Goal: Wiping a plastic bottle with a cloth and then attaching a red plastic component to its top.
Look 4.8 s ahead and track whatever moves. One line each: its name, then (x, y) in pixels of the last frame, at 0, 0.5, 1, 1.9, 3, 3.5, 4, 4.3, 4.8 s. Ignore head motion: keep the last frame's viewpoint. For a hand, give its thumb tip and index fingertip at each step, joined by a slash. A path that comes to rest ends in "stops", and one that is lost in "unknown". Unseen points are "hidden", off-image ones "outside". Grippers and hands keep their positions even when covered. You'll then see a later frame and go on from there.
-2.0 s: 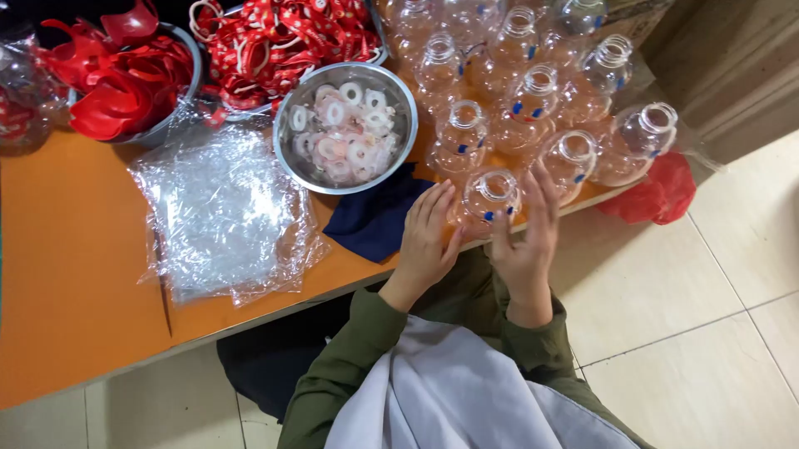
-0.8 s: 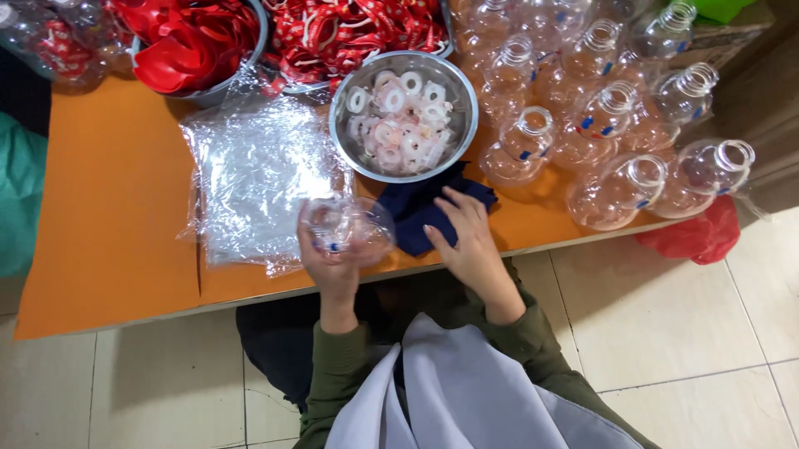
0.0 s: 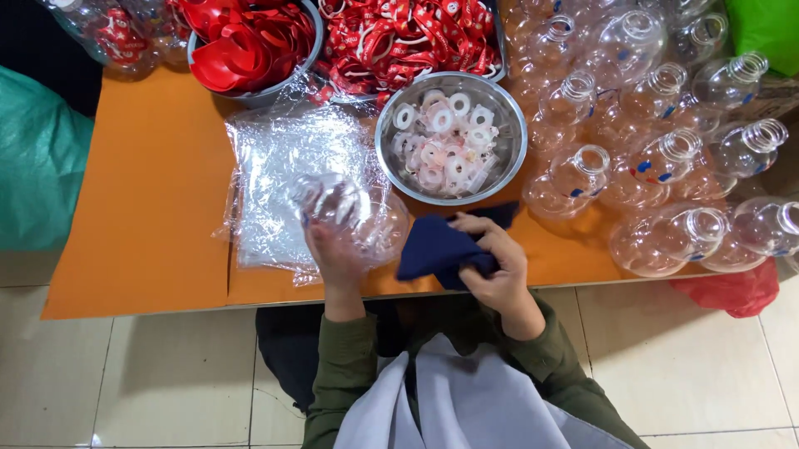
clear snowman-shaped plastic bottle: (356, 220) (356, 186) (369, 201) (373, 221) (343, 208) (366, 210) (359, 206) (360, 214) (359, 204)
navy blue cloth: (447, 247) (399, 192) (398, 185) (400, 199) (385, 216) (404, 192) (398, 205) (416, 210) (415, 217)
left hand: (308, 223)/(320, 182) (312, 172)/(332, 144) (339, 230)/(360, 162) (326, 236)/(356, 176) (299, 224)/(325, 175) (353, 210)/(337, 172) (334, 220)/(335, 174) (323, 229)/(343, 173) (310, 218)/(329, 171)
right hand: (458, 257)/(471, 260) (366, 219)/(385, 180) (386, 191)/(388, 175) (408, 206)/(392, 196) (371, 249)/(376, 226) (393, 225)/(389, 197) (378, 241)/(375, 214) (425, 222)/(425, 187) (398, 245)/(425, 207)

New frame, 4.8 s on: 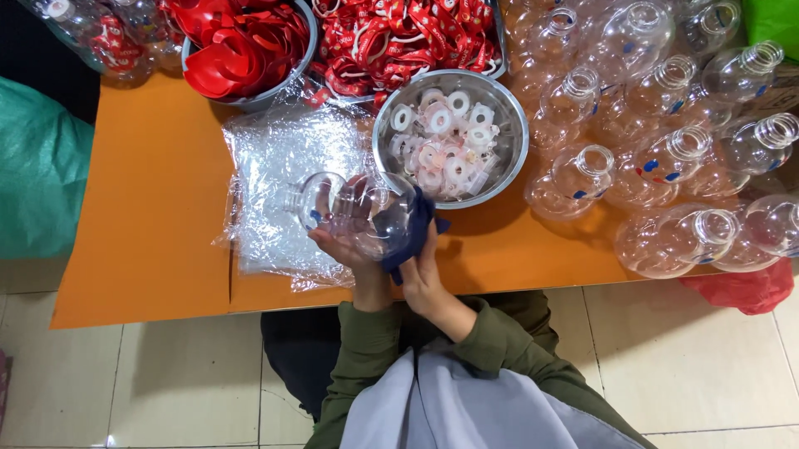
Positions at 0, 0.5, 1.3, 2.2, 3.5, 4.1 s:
clear snowman-shaped plastic bottle: (360, 215) (360, 218) (364, 243) (375, 227) (391, 222) (382, 230)
navy blue cloth: (416, 232) (409, 237) (408, 229) (408, 248) (426, 224) (413, 229)
left hand: (310, 231)/(328, 181) (324, 227)/(334, 193) (315, 259)/(348, 197) (341, 244)/(360, 196) (368, 218)/(376, 205) (345, 244)/(375, 208)
right hand: (400, 256)/(426, 217) (404, 261)/(421, 228) (420, 230)/(404, 218) (384, 296)/(379, 284) (419, 248)/(418, 219) (405, 239)/(396, 229)

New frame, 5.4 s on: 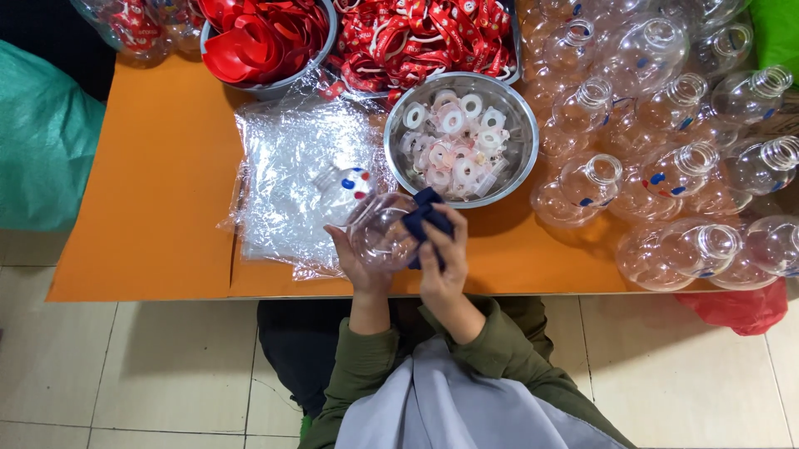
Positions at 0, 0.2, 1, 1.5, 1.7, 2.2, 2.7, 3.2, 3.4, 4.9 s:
clear snowman-shaped plastic bottle: (371, 220) (367, 212) (367, 216) (375, 219) (375, 219) (381, 226) (379, 205) (359, 205) (362, 205) (404, 215)
navy blue cloth: (427, 222) (415, 234) (412, 229) (422, 228) (421, 227) (430, 215) (428, 238) (412, 250) (417, 239) (443, 206)
left hand: (322, 223)/(370, 195) (329, 234)/(362, 198) (344, 233)/(355, 199) (352, 236)/(365, 198) (351, 238)/(368, 199) (345, 242)/(376, 202) (358, 215)/(366, 180) (330, 222)/(348, 186) (332, 221)/(353, 185) (391, 239)/(391, 212)
right hand: (424, 245)/(415, 222) (396, 265)/(388, 249) (401, 259)/(389, 242) (412, 260)/(402, 243) (413, 250)/(404, 232) (444, 230)/(436, 202) (431, 240)/(439, 207) (407, 254)/(414, 230) (400, 262)/(399, 234) (436, 214)/(429, 203)

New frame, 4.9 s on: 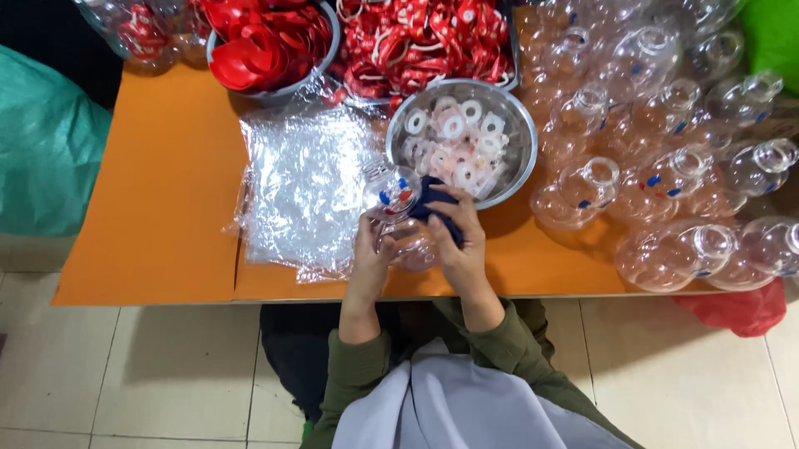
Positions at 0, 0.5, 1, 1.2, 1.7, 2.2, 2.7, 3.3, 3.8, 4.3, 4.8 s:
clear snowman-shaped plastic bottle: (399, 218) (385, 227) (389, 241) (386, 243) (402, 227) (398, 221) (399, 244) (405, 259) (396, 253) (370, 226) (375, 221)
navy blue cloth: (437, 208) (421, 215) (426, 223) (424, 231) (439, 228) (430, 235) (434, 240) (440, 229) (430, 224) (421, 234) (432, 248)
left hand: (387, 242)/(387, 215) (358, 238)/(370, 220) (348, 239)/(375, 220) (360, 236)/(373, 217) (374, 227)/(386, 219) (387, 256)/(392, 199) (381, 279)/(390, 218) (382, 293)/(387, 223) (371, 269)/(374, 229) (350, 244)/(360, 211) (376, 256)/(364, 202)
right hand: (430, 217)/(424, 206) (419, 216)/(405, 213) (423, 228)/(408, 214) (414, 259)/(405, 211) (402, 265)/(429, 218) (394, 263)/(405, 237) (448, 252)/(418, 242) (449, 238)/(428, 233) (454, 235)/(430, 220) (423, 274)/(395, 246) (446, 255)/(454, 225)

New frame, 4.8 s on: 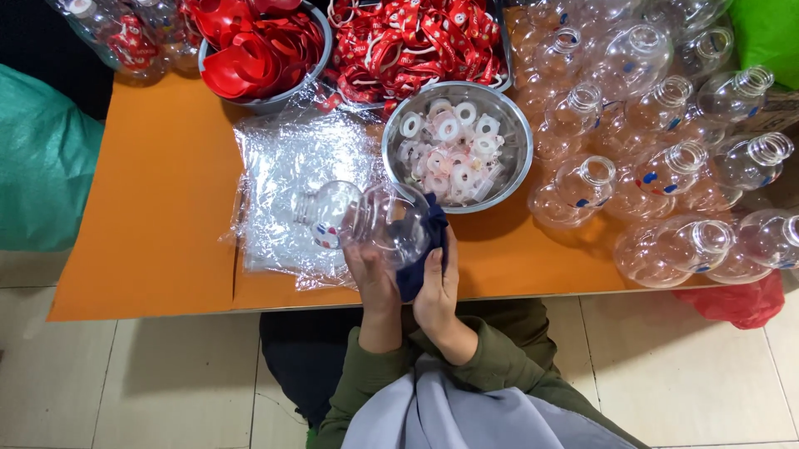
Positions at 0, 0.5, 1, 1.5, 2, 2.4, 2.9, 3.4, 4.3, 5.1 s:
clear snowman-shaped plastic bottle: (368, 221) (384, 227) (408, 239) (425, 248) (416, 243) (419, 252) (400, 232) (413, 251) (433, 275) (411, 250)
navy blue cloth: (426, 247) (437, 232) (451, 218) (461, 222) (439, 227) (451, 220) (443, 222) (445, 228) (463, 230) (456, 225)
left hand: (369, 256)/(357, 203) (337, 227)/(362, 207) (442, 266)/(401, 226) (445, 263)/(425, 229) (430, 254)/(416, 232) (423, 264)/(414, 239) (413, 233)/(396, 228) (417, 261)/(411, 238) (443, 291)/(432, 249) (366, 231)/(378, 214)
right hand: (439, 254)/(447, 224) (397, 270)/(383, 252) (431, 244)/(431, 202) (453, 225)/(449, 203) (419, 240)/(428, 209) (446, 228)/(438, 204) (418, 233)/(419, 203) (425, 241)/(434, 233) (429, 240)/(437, 211) (421, 225)/(433, 200)

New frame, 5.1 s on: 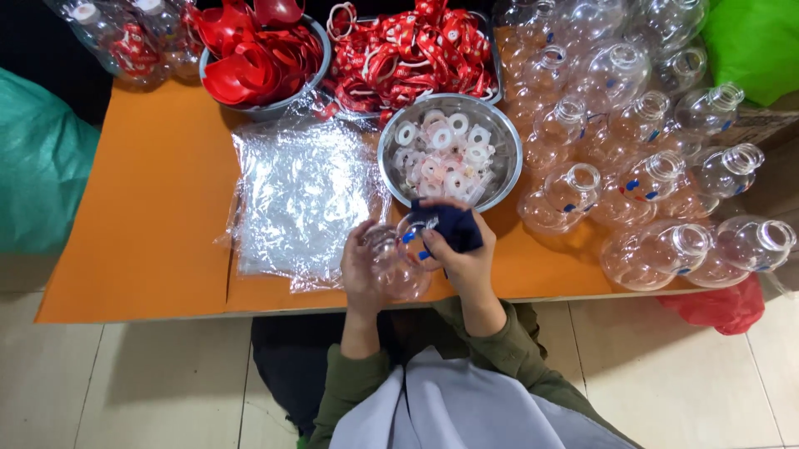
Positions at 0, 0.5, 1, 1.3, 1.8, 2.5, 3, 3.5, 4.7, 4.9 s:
clear snowman-shaped plastic bottle: (406, 253) (416, 237) (420, 232) (413, 217) (425, 245) (413, 238) (405, 240) (381, 213) (385, 215) (389, 219)
navy blue cloth: (451, 228) (463, 229) (467, 219) (457, 226) (477, 230) (454, 230) (454, 222) (418, 243) (413, 237) (422, 234)
left hand: (361, 235)/(374, 219) (360, 287)/(376, 233) (375, 248)/(383, 203) (409, 256)/(363, 207) (405, 287)/(387, 215) (426, 289)/(379, 221) (424, 292)/(378, 225) (392, 248)/(350, 218) (402, 257)/(349, 213) (405, 256)/(352, 216)
right hand: (416, 228)/(428, 204) (424, 246)/(462, 197) (438, 235)/(464, 201) (423, 228)/(458, 195) (447, 239)/(468, 210) (402, 245)/(452, 192) (410, 247)/(431, 231) (387, 271)/(383, 247) (406, 257)/(393, 245) (410, 252)/(402, 250)

